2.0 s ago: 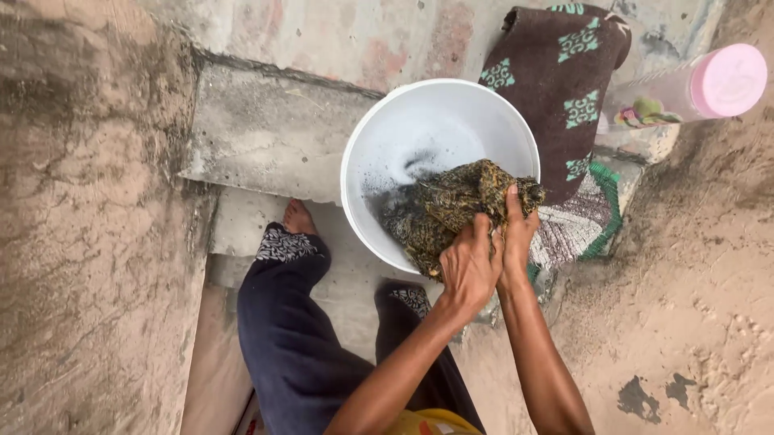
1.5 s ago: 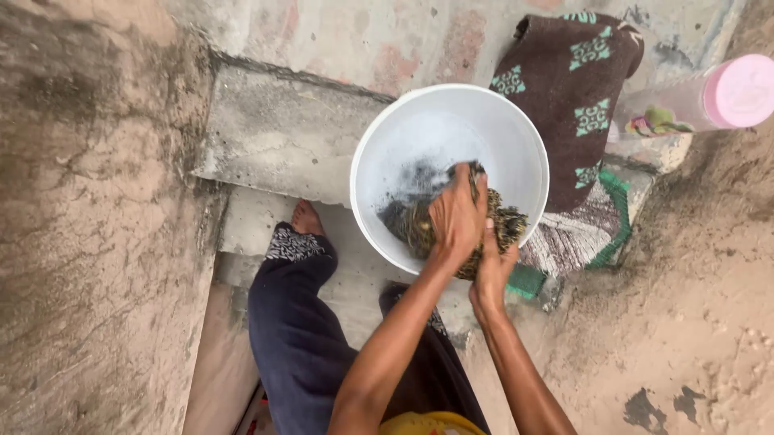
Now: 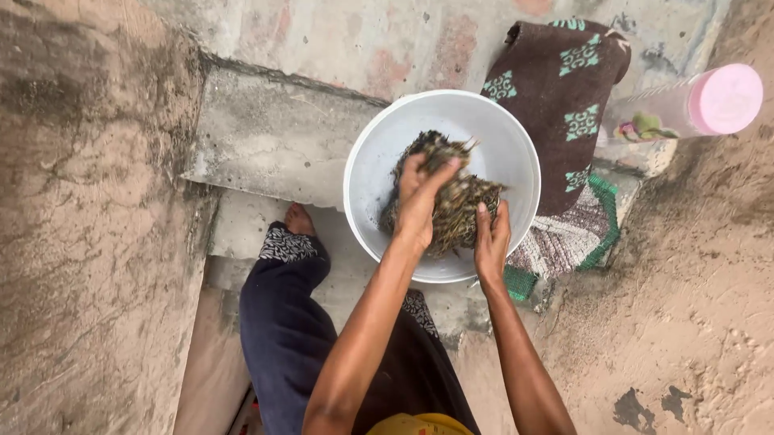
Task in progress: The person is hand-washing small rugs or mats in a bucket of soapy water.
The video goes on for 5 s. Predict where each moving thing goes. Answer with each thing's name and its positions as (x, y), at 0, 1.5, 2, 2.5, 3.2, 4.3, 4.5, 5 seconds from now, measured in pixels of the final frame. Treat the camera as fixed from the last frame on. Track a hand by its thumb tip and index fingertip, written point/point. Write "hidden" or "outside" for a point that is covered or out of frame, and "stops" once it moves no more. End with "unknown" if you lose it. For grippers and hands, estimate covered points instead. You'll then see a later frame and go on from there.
dark olive and yellow shaggy mat: (443, 196) (438, 212) (453, 213) (444, 222) (457, 223) (444, 190) (455, 180) (431, 190)
left hand: (437, 159)/(431, 161) (494, 193)/(478, 182) (504, 232)/(491, 225) (491, 192)/(477, 185) (505, 200)/(493, 198) (441, 185)/(429, 219) (448, 179)/(430, 207) (482, 198)/(469, 191)
right hand: (479, 205)/(487, 193) (497, 207)/(490, 204) (500, 194)/(484, 200) (494, 217)/(479, 211) (511, 214)/(495, 220) (467, 224)/(480, 195) (494, 197)/(511, 183) (488, 195)/(475, 203)

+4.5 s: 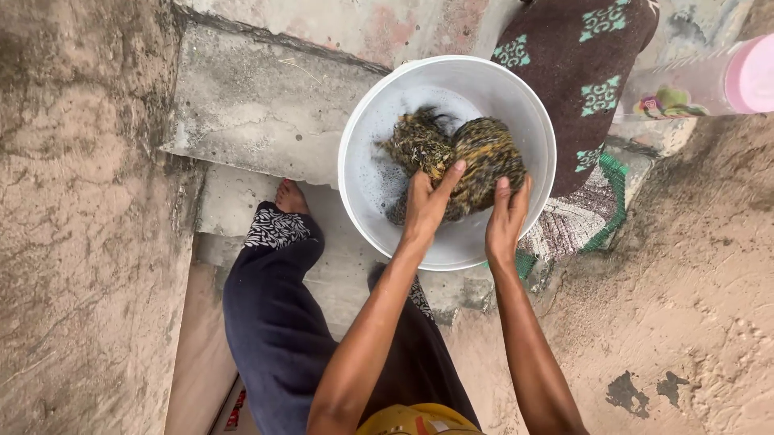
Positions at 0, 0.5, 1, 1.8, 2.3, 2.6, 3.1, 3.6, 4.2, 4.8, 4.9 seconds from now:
dark olive and yellow shaggy mat: (457, 164) (432, 175) (436, 194) (442, 190) (432, 191) (437, 195) (449, 195) stops
left hand: (450, 163)/(431, 193) (487, 184)/(472, 176) (487, 197)/(474, 205) (490, 204)/(477, 207) (483, 174)/(469, 190) (488, 173)/(480, 192) (497, 196)/(488, 202) (510, 184)/(502, 195) (505, 217)/(484, 209) (496, 198)/(486, 210) (503, 214)/(487, 211)
right hand: (498, 183)/(516, 168) (493, 181)/(478, 190) (500, 187)/(484, 195) (502, 174)/(494, 193) (491, 191)/(477, 201) (495, 192)/(483, 207) (520, 176)/(501, 177) (518, 198)/(508, 201) (513, 174)/(506, 197) (511, 183)/(499, 201) (518, 185)/(507, 204)

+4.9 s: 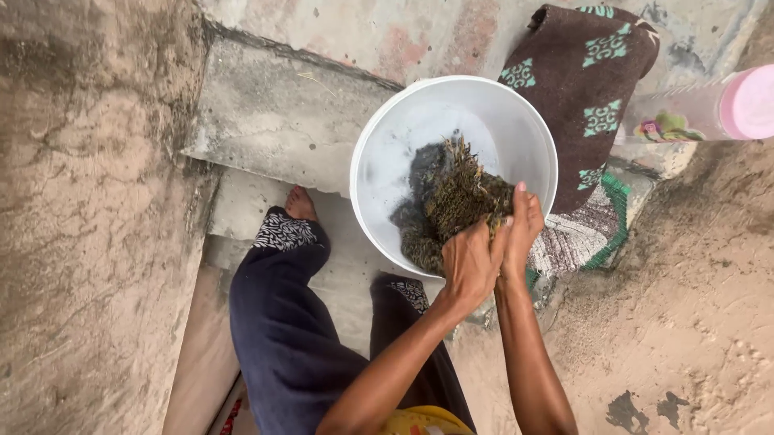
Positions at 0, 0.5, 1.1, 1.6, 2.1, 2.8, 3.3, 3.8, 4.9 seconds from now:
dark olive and yellow shaggy mat: (455, 208) (444, 201) (468, 191) (461, 188) (450, 187) (449, 196) (446, 203) (454, 209) (456, 214)
left hand: (507, 225)/(493, 223) (486, 175)/(478, 198) (458, 168)/(451, 158) (499, 238)/(473, 207) (504, 202)/(493, 194) (509, 218)/(498, 210) (490, 176)/(477, 178) (501, 226)/(490, 220) (507, 220)/(487, 230)
right hand: (523, 197)/(512, 216) (501, 208)/(492, 223) (493, 209)/(515, 178) (520, 188)/(528, 188) (509, 197)/(511, 207) (513, 200)/(505, 212) (504, 217)/(497, 229) (507, 194)/(501, 204) (511, 196)/(506, 203)

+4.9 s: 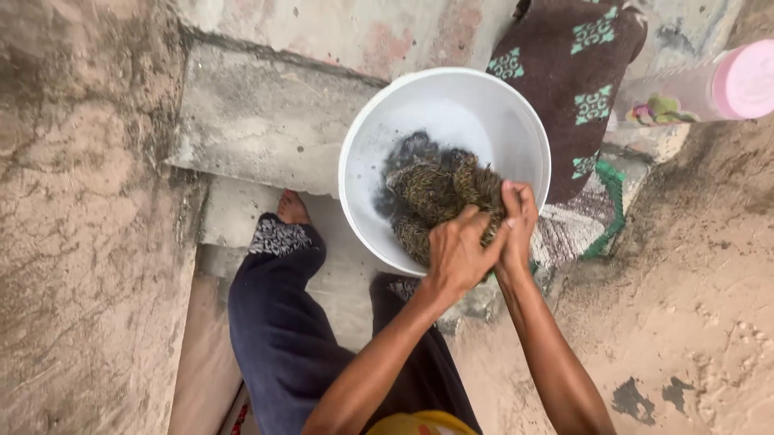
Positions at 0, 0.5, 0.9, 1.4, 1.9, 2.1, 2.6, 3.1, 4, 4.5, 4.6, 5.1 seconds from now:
dark olive and yellow shaggy mat: (445, 203) (436, 172) (440, 178) (442, 187) (445, 207) (442, 201) (447, 200) (450, 165) (432, 172) (429, 198) stops
left hand: (497, 206)/(477, 218) (392, 129)/(413, 134) (461, 236)/(410, 164) (476, 218)/(461, 203) (500, 201)/(486, 193) (495, 199)/(483, 200) (500, 182)/(489, 177) (442, 158)/(434, 128) (409, 136)/(400, 145) (404, 192)/(394, 180) (412, 196)/(405, 186) (500, 202)/(484, 182)
right hand: (500, 182)/(495, 189) (447, 225)/(482, 184) (492, 188)/(501, 184) (492, 174)/(494, 173) (504, 201)/(486, 196) (503, 190)/(482, 192) (494, 193)/(470, 190) (463, 172)/(494, 140) (470, 142)/(467, 140) (453, 181)/(442, 174) (457, 179)/(453, 167) (494, 159)/(489, 156)

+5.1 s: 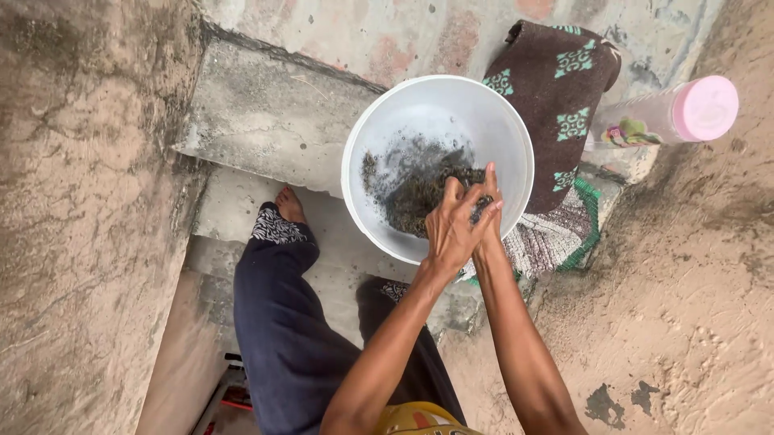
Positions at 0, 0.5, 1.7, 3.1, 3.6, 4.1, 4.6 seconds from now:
dark olive and yellow shaggy mat: (435, 201) (440, 206) (438, 190) (452, 194) (478, 198) (447, 184) (455, 200)
left hand: (500, 207)/(486, 189) (492, 175)/(483, 166) (489, 168)/(474, 171) (458, 199)/(454, 175) (472, 206)/(471, 196) (492, 150)/(480, 140) (492, 180)/(480, 167)
right hand: (496, 172)/(490, 171) (497, 190)/(477, 190) (501, 181)/(481, 181) (514, 194)/(497, 174) (531, 177)/(545, 176) (504, 175)/(490, 186) (517, 175)/(505, 192)

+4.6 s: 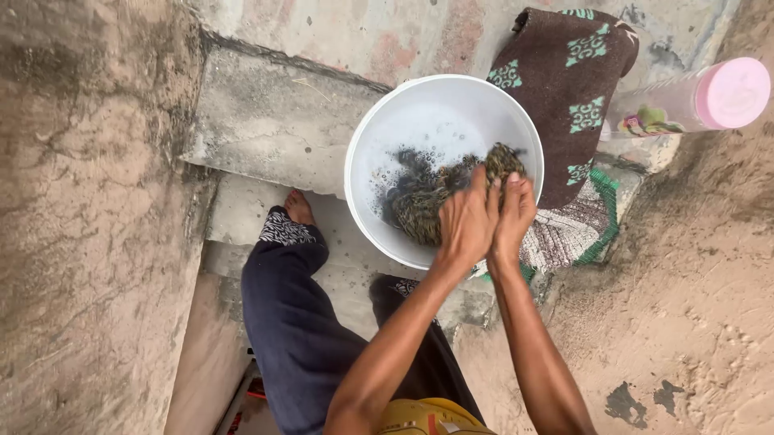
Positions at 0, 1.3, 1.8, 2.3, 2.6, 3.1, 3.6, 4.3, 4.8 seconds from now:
dark olive and yellow shaggy mat: (452, 198) (448, 183) (456, 183) (443, 175) (437, 189) (436, 203) (433, 198) (434, 197) (443, 194)
left hand: (489, 177)/(477, 164) (477, 161)/(445, 148) (438, 185)/(417, 173) (491, 181)/(473, 171) (489, 169)/(473, 156) (493, 173)/(472, 179) (480, 159)/(461, 168) (478, 169)/(463, 196) (494, 198)/(477, 207)
right hand: (515, 172)/(503, 189) (451, 218)/(479, 181) (485, 214)/(513, 179) (496, 163)/(492, 157) (502, 151)/(488, 163) (495, 182)/(482, 199) (484, 195)/(473, 210) (483, 194)/(471, 208) (502, 189)/(490, 206)

